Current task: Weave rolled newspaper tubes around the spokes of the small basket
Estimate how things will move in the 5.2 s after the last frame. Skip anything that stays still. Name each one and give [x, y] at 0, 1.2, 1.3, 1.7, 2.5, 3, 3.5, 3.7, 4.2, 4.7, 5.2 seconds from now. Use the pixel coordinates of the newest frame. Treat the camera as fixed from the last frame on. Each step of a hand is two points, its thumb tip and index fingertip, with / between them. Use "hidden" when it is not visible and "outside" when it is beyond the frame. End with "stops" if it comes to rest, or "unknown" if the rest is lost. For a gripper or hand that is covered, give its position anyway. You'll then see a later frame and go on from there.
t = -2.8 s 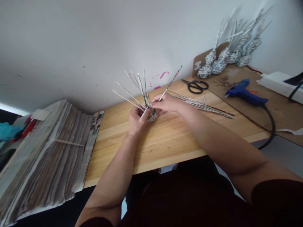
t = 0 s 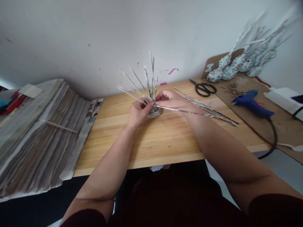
right hand: [155, 106]/[157, 101] [154, 101]/[155, 102] [154, 101]/[156, 101] [156, 100]/[156, 101] [156, 94]/[159, 102] [156, 101]/[152, 100] [154, 103]/[154, 102] [153, 103]/[156, 102] [153, 103]/[155, 104] [153, 102]/[153, 104] [154, 97]/[155, 102]

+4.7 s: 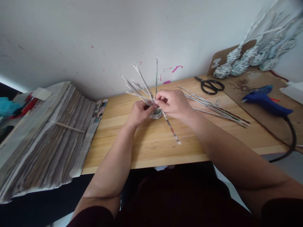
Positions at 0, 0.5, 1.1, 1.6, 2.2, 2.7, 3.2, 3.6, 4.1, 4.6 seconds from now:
left hand: [159, 106]/[158, 107] [159, 103]/[157, 102] [156, 100]/[151, 105] [157, 101]/[152, 106] [159, 106]/[154, 105] [160, 107]/[158, 107] [159, 105]/[157, 107] [159, 105]/[156, 103] stops
right hand: [156, 102]/[156, 104] [157, 97]/[158, 102] [162, 99]/[167, 103] [157, 103]/[158, 104] [155, 100]/[155, 101] [158, 102]/[153, 104] [163, 104]/[162, 103] [161, 105]/[159, 105] [159, 103]/[157, 104] [160, 101]/[160, 98]

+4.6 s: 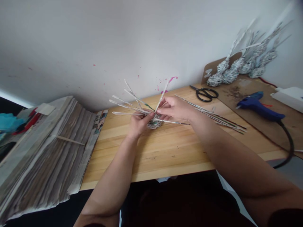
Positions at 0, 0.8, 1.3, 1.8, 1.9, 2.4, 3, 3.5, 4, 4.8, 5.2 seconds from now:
left hand: [157, 113]/[154, 114] [156, 120]/[152, 117] [157, 122]/[153, 122] [159, 120]/[154, 118] [160, 120]/[155, 118] [163, 121]/[157, 120] [161, 119]/[157, 119] [158, 116]/[157, 117] [155, 114]/[155, 116] stops
right hand: [158, 111]/[158, 108] [158, 120]/[155, 118] [156, 117]/[156, 116] [157, 115]/[155, 114] [156, 115]/[153, 110] [153, 109]/[157, 111] [154, 106]/[156, 106] [161, 130]/[166, 126] [153, 122]/[153, 122] [158, 115]/[160, 117] [158, 118]/[156, 117]

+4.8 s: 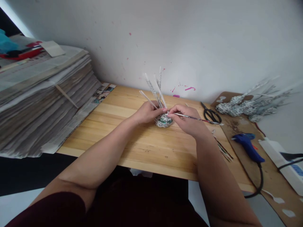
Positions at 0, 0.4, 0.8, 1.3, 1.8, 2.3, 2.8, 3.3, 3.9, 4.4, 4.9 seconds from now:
left hand: [169, 111]/[166, 113] [167, 110]/[165, 113] [168, 110]/[166, 112] [166, 107]/[163, 109] [167, 109]/[164, 109] [167, 117]/[166, 113] [166, 119]/[166, 110] [167, 117]/[164, 113] [168, 115]/[163, 113] [168, 118]/[165, 114] [174, 116]/[166, 114]
right hand: [169, 114]/[170, 116] [169, 116]/[167, 115] [169, 115]/[166, 115] [170, 115]/[164, 114] [171, 116]/[167, 118] [172, 117]/[167, 119] [169, 115]/[168, 117] [169, 117]/[172, 120] [171, 115]/[167, 115] [173, 116]/[172, 115] [173, 118]/[173, 119]

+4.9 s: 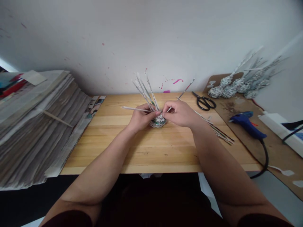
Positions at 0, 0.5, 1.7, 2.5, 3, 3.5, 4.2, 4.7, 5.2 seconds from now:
left hand: [163, 113]/[157, 113] [162, 111]/[156, 112] [158, 116]/[156, 112] [156, 117]/[154, 115] [157, 118]/[154, 113] [156, 114]/[153, 115] [157, 112]/[156, 112] [158, 109]/[155, 110] [135, 88]/[139, 107]
right hand: [164, 115]/[164, 116] [162, 113]/[163, 114] [159, 114]/[160, 116] [158, 118]/[159, 116] [158, 115]/[158, 116] [156, 119]/[158, 119] stops

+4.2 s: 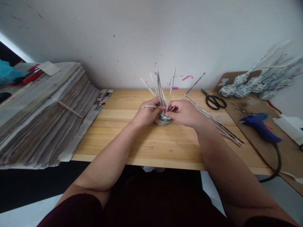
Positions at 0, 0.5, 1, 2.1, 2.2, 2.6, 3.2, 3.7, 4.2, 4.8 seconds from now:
left hand: [164, 107]/[164, 108] [166, 105]/[163, 106] [144, 82]/[147, 102] [162, 103]/[152, 106] [162, 106]/[154, 114] [160, 118]/[165, 106] [164, 116]/[167, 116] [161, 116]/[162, 112] [163, 115]/[161, 114] [164, 107]/[159, 109]
right hand: [165, 114]/[165, 114] [164, 114]/[166, 114] [164, 115]/[165, 114] [164, 114]/[164, 115] [163, 114]/[164, 115] [164, 114]/[161, 115] [165, 115]/[160, 113] [167, 112]/[164, 110] [167, 111]/[166, 111] [169, 109]/[168, 110]

